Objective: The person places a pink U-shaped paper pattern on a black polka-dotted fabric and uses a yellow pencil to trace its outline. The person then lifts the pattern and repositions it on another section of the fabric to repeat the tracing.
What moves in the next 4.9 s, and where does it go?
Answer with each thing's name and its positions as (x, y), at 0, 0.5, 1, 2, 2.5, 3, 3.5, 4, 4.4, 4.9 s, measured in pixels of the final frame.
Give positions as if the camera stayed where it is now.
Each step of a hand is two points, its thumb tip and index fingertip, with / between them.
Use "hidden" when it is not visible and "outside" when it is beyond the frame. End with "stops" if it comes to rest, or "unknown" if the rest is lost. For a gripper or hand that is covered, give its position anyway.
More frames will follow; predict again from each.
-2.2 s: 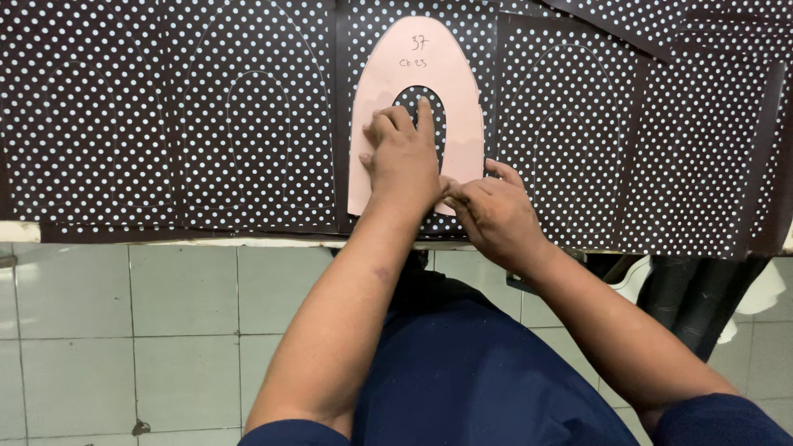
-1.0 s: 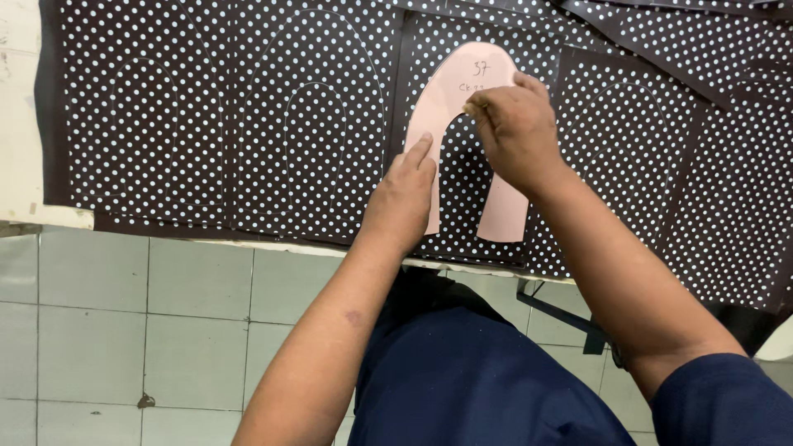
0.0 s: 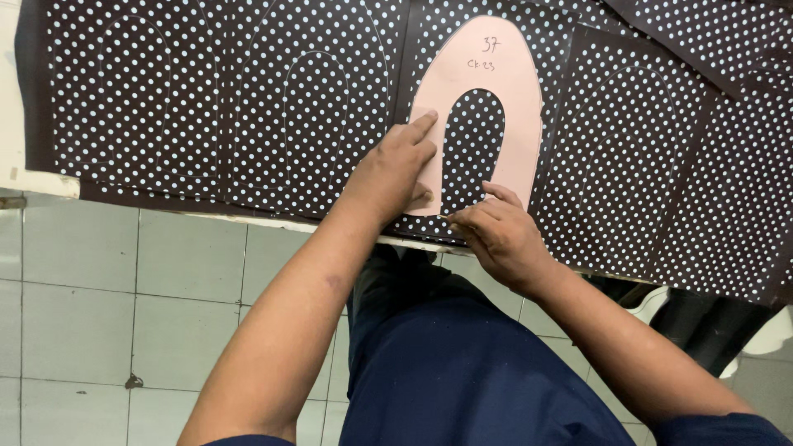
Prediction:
pink U-shaped paper pattern: (478, 74) (470, 73) (482, 83) (739, 157) (716, 138) (714, 139) (752, 194) outside outside outside
yellow pencil: (451, 219) (411, 220) (525, 182) (656, 239) (655, 244) (658, 248) (681, 298) (769, 285) outside outside
black polka-dot fabric piece: (477, 124) (477, 124) (477, 124) (476, 135) (432, 157) (265, 123) (230, 84) (221, 78) stops
left hand: (422, 197)/(428, 157) (420, 190)/(429, 151) (431, 197)/(433, 159) (421, 167)/(382, 136) (353, 149)/(351, 140) (195, 130)/(203, 124) (150, 86)/(136, 73) (157, 86)/(140, 76) (161, 89)/(145, 71) (183, 100)/(155, 75)
right hand: (457, 229)/(452, 223) (415, 225)/(409, 219) (521, 184)/(515, 176) (630, 228)/(634, 223) (631, 227)/(647, 225) (637, 230)/(640, 231) (664, 278)/(664, 282) (760, 261)/(761, 264) outside outside

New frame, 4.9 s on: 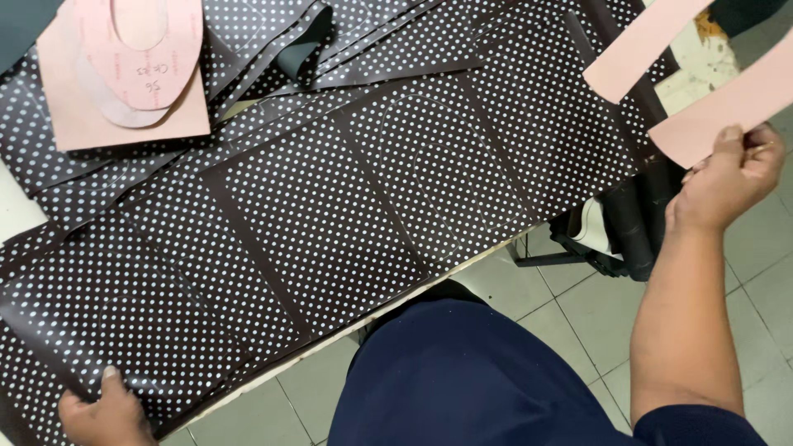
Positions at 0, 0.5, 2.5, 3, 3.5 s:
pink U-shaped paper pattern: (737, 93) outside (469, 202) stops
yellow pencil: (748, 146) (731, 183) (431, 229) (413, 254) (417, 288)
black polka-dot fabric piece: (124, 322) (119, 324) hidden hidden (138, 298)
black polka-dot fabric piece: (430, 173) (430, 173) (454, 143) (416, 166) (377, 192)
right hand: (732, 129)/(738, 123) (725, 156)/(723, 157) (432, 232)/(431, 224) (408, 265)/(402, 257) (421, 303)/(402, 296)

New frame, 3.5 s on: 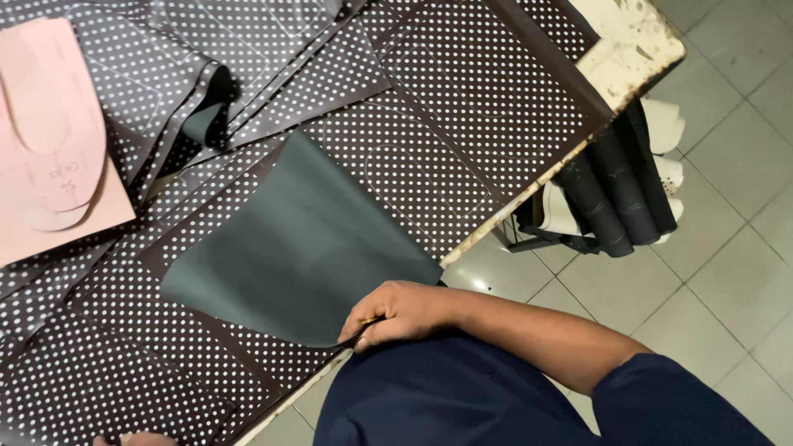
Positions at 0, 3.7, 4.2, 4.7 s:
pink U-shaped paper pattern: (338, 273) (338, 273) (338, 273) (239, 175)
yellow pencil: (359, 332) hidden outside hidden
black polka-dot fabric piece: (297, 248) (382, 194) stops
long green-backed polka-dot sheet: hidden outside outside (309, 20)
right hand: (363, 348)/(347, 343) outside outside (360, 200)/(368, 161)

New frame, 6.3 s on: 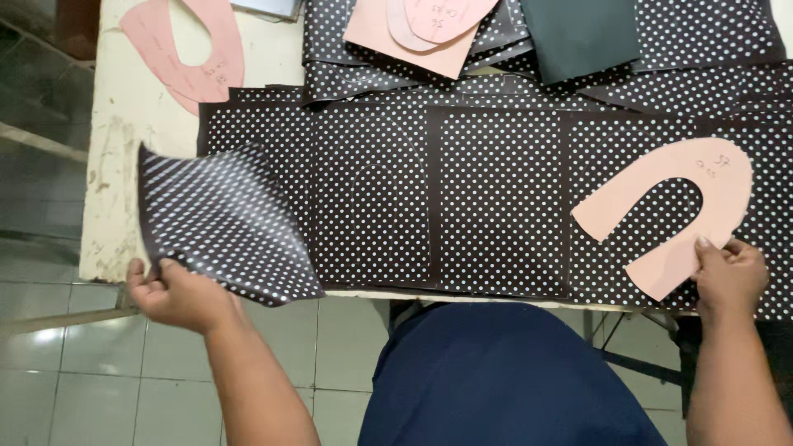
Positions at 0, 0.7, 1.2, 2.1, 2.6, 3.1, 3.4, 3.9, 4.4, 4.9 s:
pink U-shaped paper pattern: (699, 170) (699, 169) (699, 173) (700, 172) (696, 171) (526, 166) (527, 168) (589, 160) (584, 154) (568, 158)
black polka-dot fabric piece: (226, 225) (252, 261) (353, 210) (390, 218) (356, 212) (348, 204) (318, 212) (307, 216) (300, 210) (296, 210)
left hand: (165, 261)/(132, 253) (170, 242)/(159, 222) (314, 237)/(312, 233) (342, 251)/(348, 233) (307, 246)/(300, 232) (300, 236)/(296, 221) (275, 244)/(270, 229) (266, 249)/(263, 235) (263, 246)/(254, 232) (254, 251)/(239, 237)
right hand: (697, 229)/(707, 224) (699, 230)/(699, 226) (699, 232)/(702, 232) (701, 233)/(701, 231) (699, 231)/(703, 234) (577, 224)/(576, 214) (572, 231)/(574, 220) (651, 221)/(655, 212) (587, 248)/(594, 230) (589, 258)/(634, 243)

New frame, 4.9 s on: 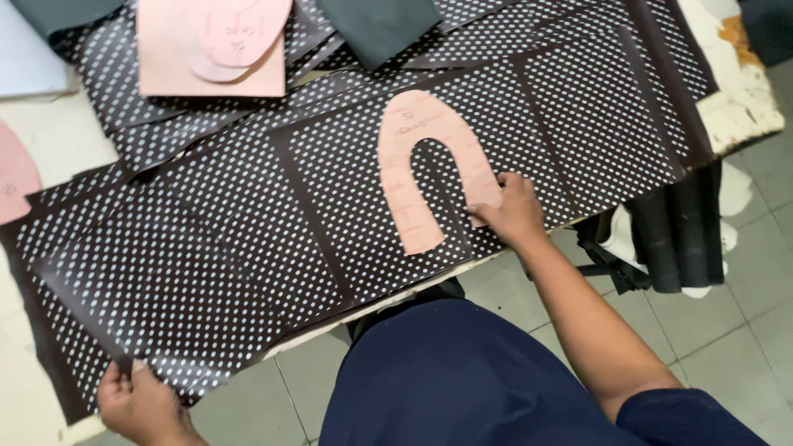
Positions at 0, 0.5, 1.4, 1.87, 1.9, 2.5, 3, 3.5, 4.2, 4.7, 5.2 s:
pink U-shaped paper pattern: (419, 126) (348, 183) (414, 136) (424, 133) (428, 136) (362, 249) (398, 249) (408, 239) (403, 242) stops
black polka-dot fabric piece: (161, 291) (159, 280) (188, 278) (182, 278) stops
left hand: (136, 355)/(111, 348) (141, 328)/(118, 319) (155, 327)/(140, 320) (211, 313)/(182, 302) (221, 310)/(193, 299) (333, 266)/(334, 269) (390, 277)/(396, 277) (379, 266)/(346, 229) stops
right hand: (473, 208)/(503, 179) (442, 245)/(442, 242) (485, 205)/(485, 194) (510, 171)/(511, 156) (517, 165)/(517, 150) (482, 144)/(482, 120) (443, 230)/(443, 225) (446, 220)/(454, 209) (450, 215)/(447, 195) (447, 231)/(444, 195) (444, 228)/(442, 192)

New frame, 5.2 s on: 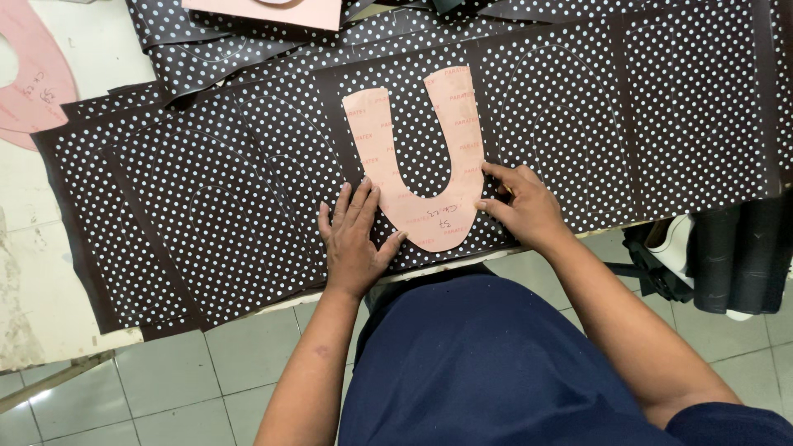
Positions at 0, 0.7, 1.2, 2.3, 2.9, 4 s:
yellow pencil: (506, 190) (506, 191) (504, 191) (504, 196) (505, 189) (507, 174)
right hand: (479, 206)/(484, 167) (477, 206)/(485, 166) (476, 205)/(482, 167) (476, 207)/(481, 180) (479, 197)/(485, 174) (477, 188)/(482, 149)

